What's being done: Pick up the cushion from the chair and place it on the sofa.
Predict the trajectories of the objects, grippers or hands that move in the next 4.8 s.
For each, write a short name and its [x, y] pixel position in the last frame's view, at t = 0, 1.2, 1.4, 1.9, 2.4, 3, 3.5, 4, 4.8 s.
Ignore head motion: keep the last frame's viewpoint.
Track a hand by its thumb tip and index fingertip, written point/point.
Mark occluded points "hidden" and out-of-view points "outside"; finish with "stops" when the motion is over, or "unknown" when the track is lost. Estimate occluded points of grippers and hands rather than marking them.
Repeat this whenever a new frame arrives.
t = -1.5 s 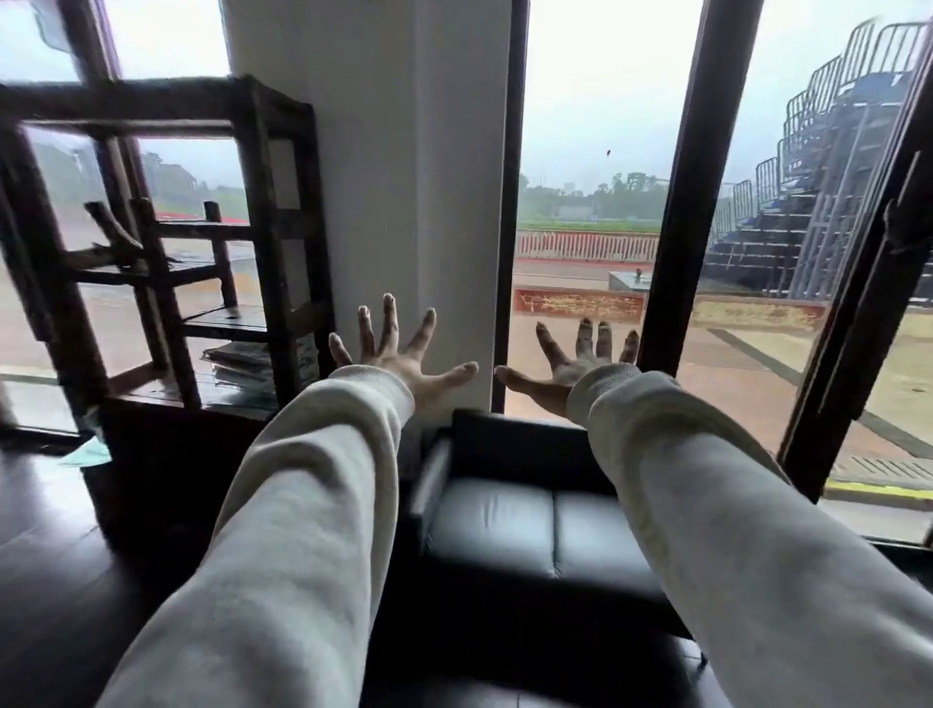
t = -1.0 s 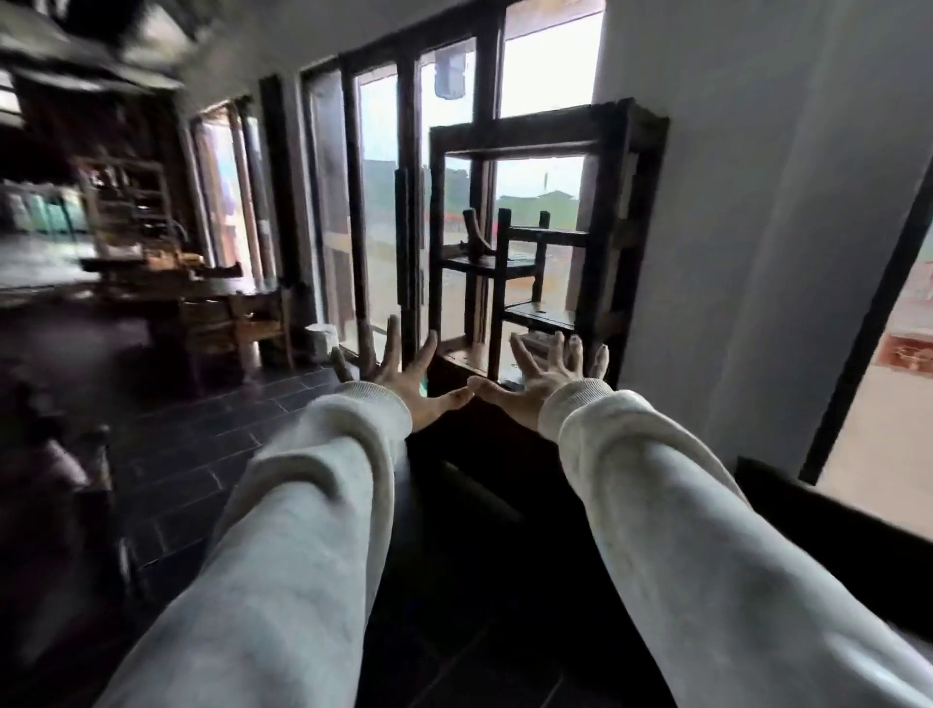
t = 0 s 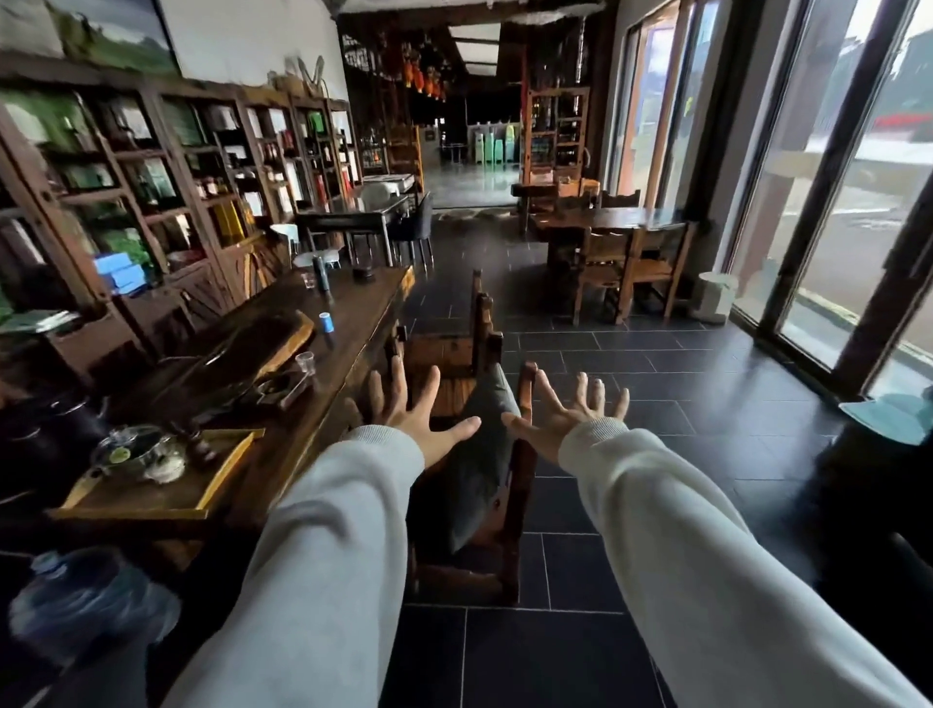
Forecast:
large dark gray zippered cushion: [469, 455] [469, 455] [491, 451] [484, 463] [473, 514] outside outside hidden hidden
left hand: [476, 421]/[434, 370] [504, 375]/[495, 362] [503, 384]/[499, 371] [494, 400]/[489, 386] [482, 440]/[480, 424] [573, 598]/[601, 579] outside outside unknown
right hand: [504, 413]/[541, 367] [486, 400]/[518, 399] [480, 412]/[520, 410] [474, 436]/[510, 436] [476, 495]/[497, 486] outside outside unknown

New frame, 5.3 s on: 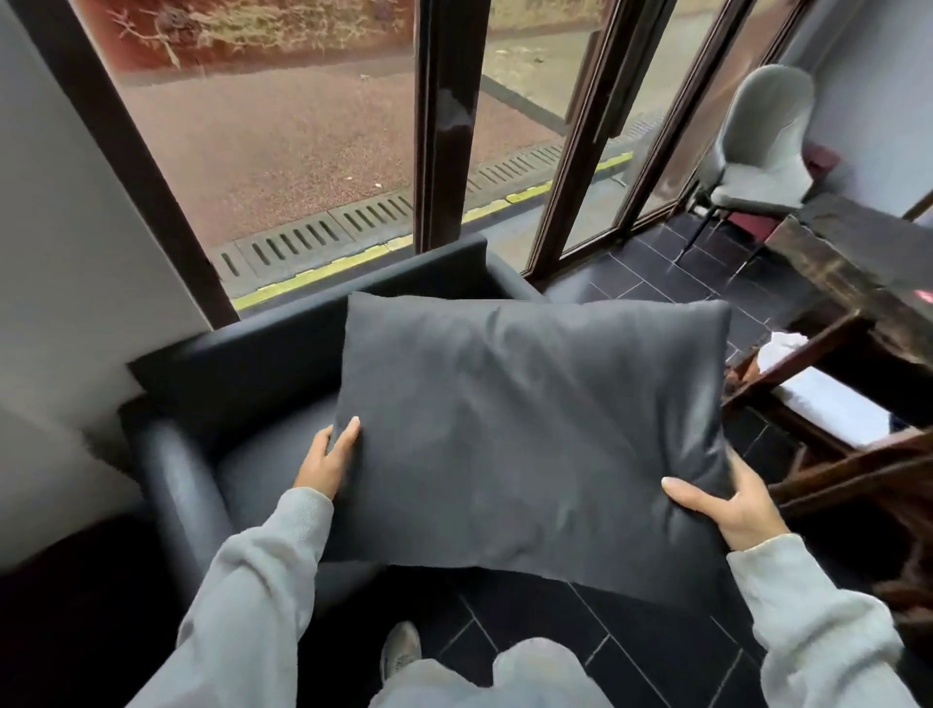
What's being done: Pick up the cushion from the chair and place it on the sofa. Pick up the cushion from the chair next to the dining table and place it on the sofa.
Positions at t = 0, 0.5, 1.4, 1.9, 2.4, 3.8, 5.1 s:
large dark gray zippered cushion: [532, 435] [459, 383] [274, 369] [273, 377] [260, 382] stops
left hand: [355, 418]/[346, 424] [338, 383]/[330, 391] [159, 363]/[145, 383] [162, 373]/[140, 400] [309, 335]/[274, 319] outside outside
right hand: [666, 487]/[675, 442] [532, 355]/[538, 342] [322, 311]/[330, 306] [316, 311]/[333, 310] [392, 303]/[410, 279] outside outside

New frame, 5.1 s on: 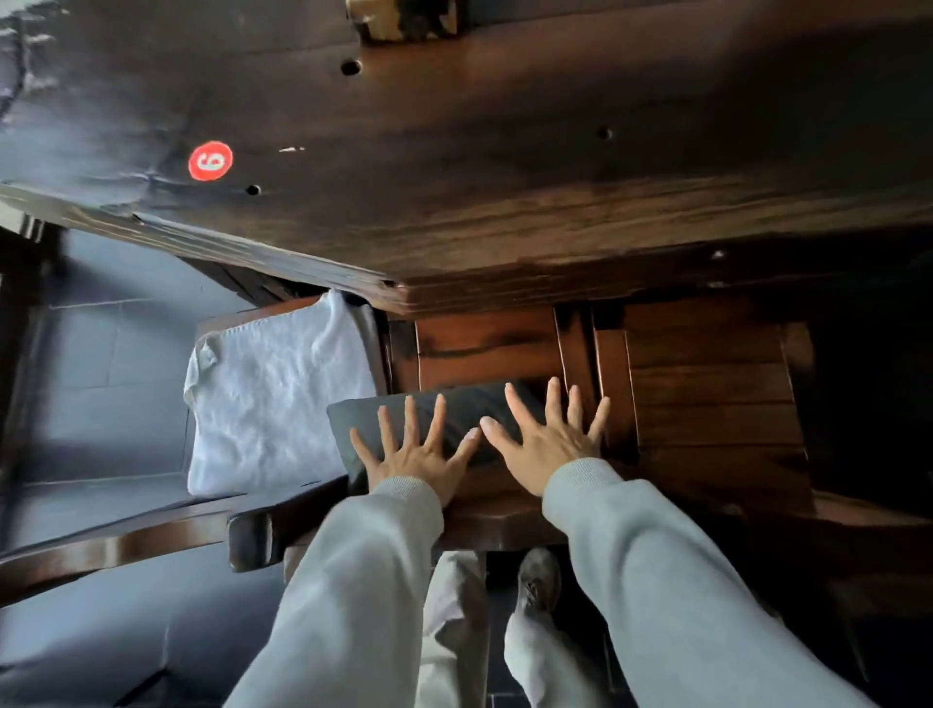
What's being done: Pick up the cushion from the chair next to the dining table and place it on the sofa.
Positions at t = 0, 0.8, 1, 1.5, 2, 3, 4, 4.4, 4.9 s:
small narrow gray cushion: [445, 420] [446, 411] [447, 405] [188, 361] hidden hidden hidden outside outside
left hand: [474, 434]/[442, 393] [417, 440]/[416, 378] [410, 431]/[419, 369] [111, 483]/[16, 305] unknown
right hand: [487, 419]/[509, 382] [499, 422]/[488, 372] [493, 416]/[491, 365] [302, 387]/[256, 247] unknown

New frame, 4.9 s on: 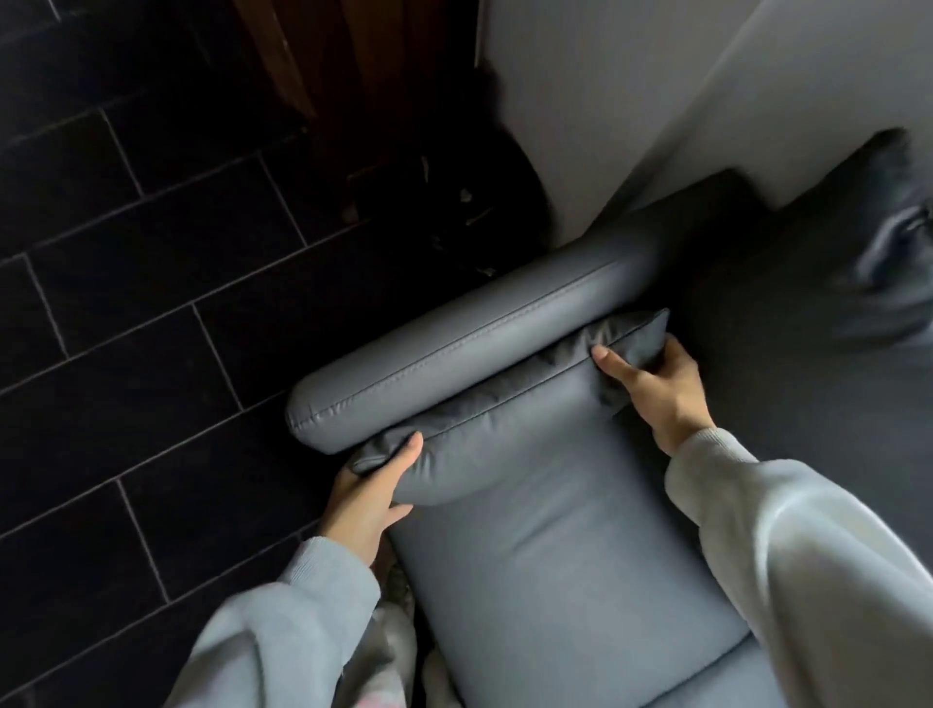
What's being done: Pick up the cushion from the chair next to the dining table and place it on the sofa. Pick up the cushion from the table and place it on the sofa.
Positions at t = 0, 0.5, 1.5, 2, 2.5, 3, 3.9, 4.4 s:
left hand: [424, 436]/[404, 426] [407, 421]/[375, 427] unknown
right hand: [592, 348]/[617, 339] [557, 324]/[640, 346] unknown

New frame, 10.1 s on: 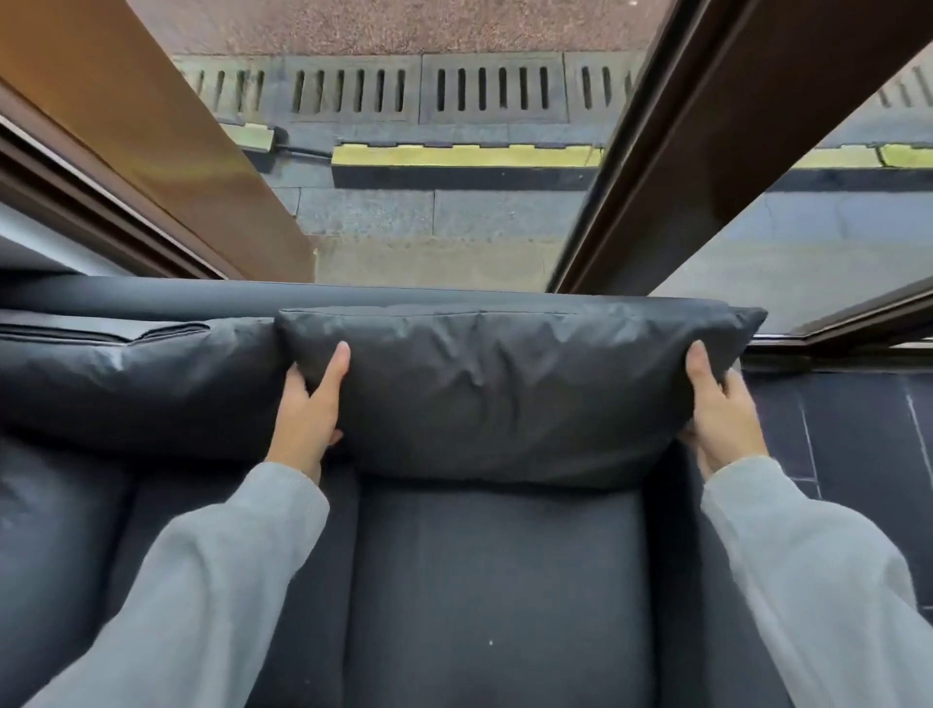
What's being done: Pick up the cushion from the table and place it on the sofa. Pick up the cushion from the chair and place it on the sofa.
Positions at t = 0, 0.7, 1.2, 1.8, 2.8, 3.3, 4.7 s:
large gray cushion with a center crease: [510, 391] [508, 383] [503, 386] [544, 387] [544, 387] hidden hidden
left hand: [344, 340]/[318, 339] [373, 333]/[308, 343] [424, 361]/[342, 310] [433, 397]/[431, 307] unknown
right hand: [708, 336]/[695, 345] [642, 337]/[701, 337] [633, 344]/[716, 290] [590, 352]/[635, 301] unknown

